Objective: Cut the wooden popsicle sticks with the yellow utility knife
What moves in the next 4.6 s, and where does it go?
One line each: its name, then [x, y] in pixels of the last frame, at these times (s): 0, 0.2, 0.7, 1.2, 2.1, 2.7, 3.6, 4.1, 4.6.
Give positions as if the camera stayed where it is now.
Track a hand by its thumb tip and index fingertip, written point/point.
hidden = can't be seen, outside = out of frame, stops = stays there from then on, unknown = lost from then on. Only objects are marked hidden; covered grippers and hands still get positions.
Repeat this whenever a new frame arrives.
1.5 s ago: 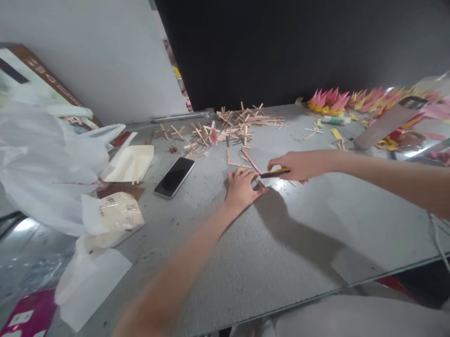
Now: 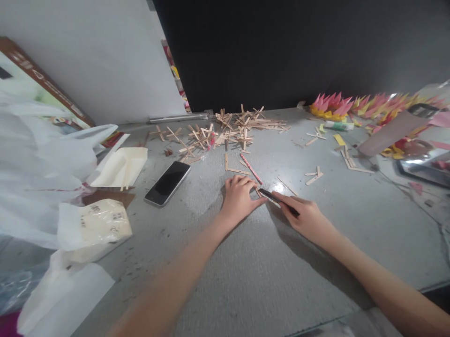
yellow and black utility knife: [279, 202] [276, 202] [266, 194] [279, 166] [275, 168] [281, 166] [270, 183] [270, 185] [267, 189]
joined wooden popsicle stick piece: [257, 192] [257, 191] [256, 189] [255, 190] [250, 186] [245, 175] [244, 173] stops
left hand: [268, 199]/[259, 191] [267, 197]/[258, 191] [267, 196]/[258, 183] [266, 198]/[254, 182] [249, 182]/[249, 188] [247, 178]/[245, 183] [253, 174]/[245, 176] [254, 176]/[244, 178] [255, 177]/[248, 170]
right hand: [283, 205]/[272, 194] [283, 208]/[271, 195] [284, 203]/[269, 195] [282, 173]/[275, 165] [277, 174]/[271, 168] [281, 173]/[277, 160] [274, 190]/[263, 177] [274, 190]/[262, 177] [273, 196]/[261, 180]

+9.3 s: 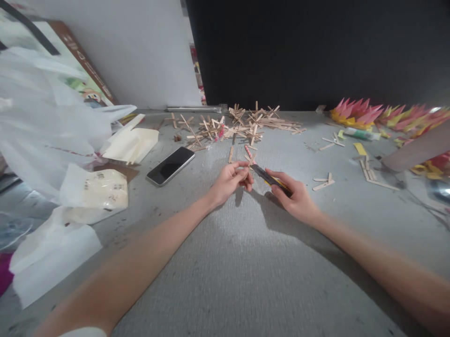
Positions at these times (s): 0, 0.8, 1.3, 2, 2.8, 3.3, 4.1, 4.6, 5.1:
yellow and black utility knife: [271, 180] [278, 194] [274, 195] [271, 188] [275, 185] [282, 179] [271, 180] stops
joined wooden popsicle stick piece: [249, 166] [263, 176] [266, 179] [262, 179] [256, 176] [256, 173] [248, 165] [249, 164] [252, 164]
left hand: [252, 168]/[250, 168] [269, 183]/[264, 179] [270, 195]/[265, 182] [272, 196]/[267, 171] [265, 180]/[256, 163] [264, 178]/[253, 161] [254, 169]/[247, 171] [255, 170]/[248, 170] [254, 171]/[253, 170]
right hand: [273, 186]/[264, 172] [279, 189]/[267, 183] [274, 190]/[264, 187] [268, 190]/[264, 187] [270, 187]/[269, 185] [275, 179]/[274, 175] [272, 187]/[264, 173] stops

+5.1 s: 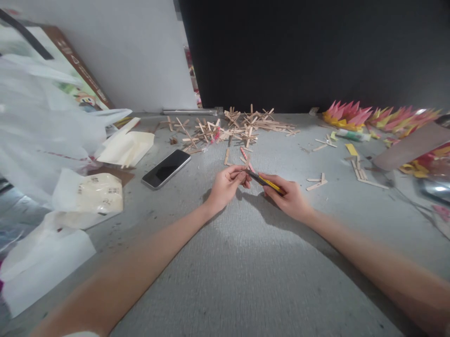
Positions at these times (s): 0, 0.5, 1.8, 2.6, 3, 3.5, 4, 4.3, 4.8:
yellow and black utility knife: [267, 183] [267, 182] [266, 181] [266, 184] [264, 188] [264, 187] [261, 188] [261, 190] [262, 186]
right hand: [266, 188]/[258, 176] [267, 187]/[259, 175] [267, 187]/[259, 175] [268, 189]/[259, 174] [267, 193]/[256, 179] [264, 193]/[255, 182] [260, 191]/[255, 181] [258, 193]/[254, 184] [262, 189]/[257, 180]

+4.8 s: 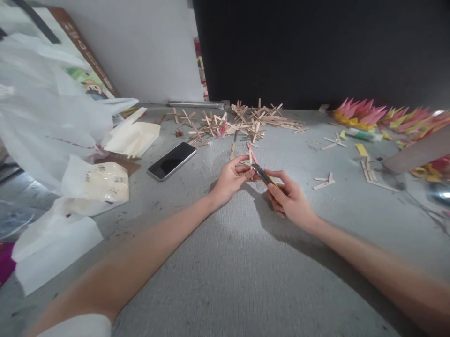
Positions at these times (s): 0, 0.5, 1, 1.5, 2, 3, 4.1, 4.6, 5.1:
yellow and black utility knife: [268, 182] [264, 188] [278, 175] [274, 178] [276, 177] [274, 180] [272, 181] [271, 183] [270, 184]
left hand: [258, 171]/[252, 160] [257, 171]/[253, 161] [253, 165]/[252, 167] [258, 168]/[259, 167] [259, 172]/[261, 164] [255, 167]/[256, 175] [253, 168]/[254, 179] [245, 180]/[251, 180] [247, 179]/[249, 180]
right hand: [268, 184]/[263, 176] [268, 187]/[259, 177] [278, 180]/[275, 165] [274, 184]/[270, 170] [276, 183]/[272, 168] [274, 186]/[267, 171] [275, 187]/[267, 171] [274, 190]/[266, 172] [270, 188]/[263, 175]

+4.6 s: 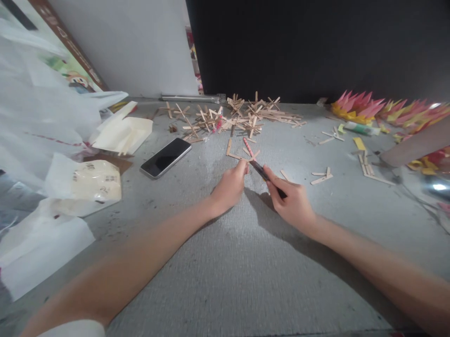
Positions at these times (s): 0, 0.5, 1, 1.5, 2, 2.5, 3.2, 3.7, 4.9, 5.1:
yellow and black utility knife: [268, 179] [267, 180] [265, 184] [265, 181] [287, 169] [281, 168] [286, 170] [273, 176] [267, 179] [266, 180]
joined wooden popsicle stick piece: [252, 158] [253, 157] [251, 156] [249, 153] [256, 173] [265, 178] [267, 180] [246, 158] stops
left hand: [241, 176]/[248, 176] [243, 176]/[246, 176] [246, 172]/[246, 175] [247, 166]/[247, 174] [258, 171]/[255, 185] [263, 185]/[263, 194] [265, 187]/[258, 197] [247, 165]/[243, 181] [246, 164]/[243, 179] [246, 163]/[240, 180]
right hand: [271, 187]/[263, 168] [268, 185]/[260, 171] [266, 183]/[259, 170] [268, 179]/[260, 170] [272, 176]/[277, 179] [267, 177]/[276, 175] [272, 176]/[270, 179] [273, 185]/[270, 171] [269, 187]/[260, 170] [269, 188]/[259, 172]

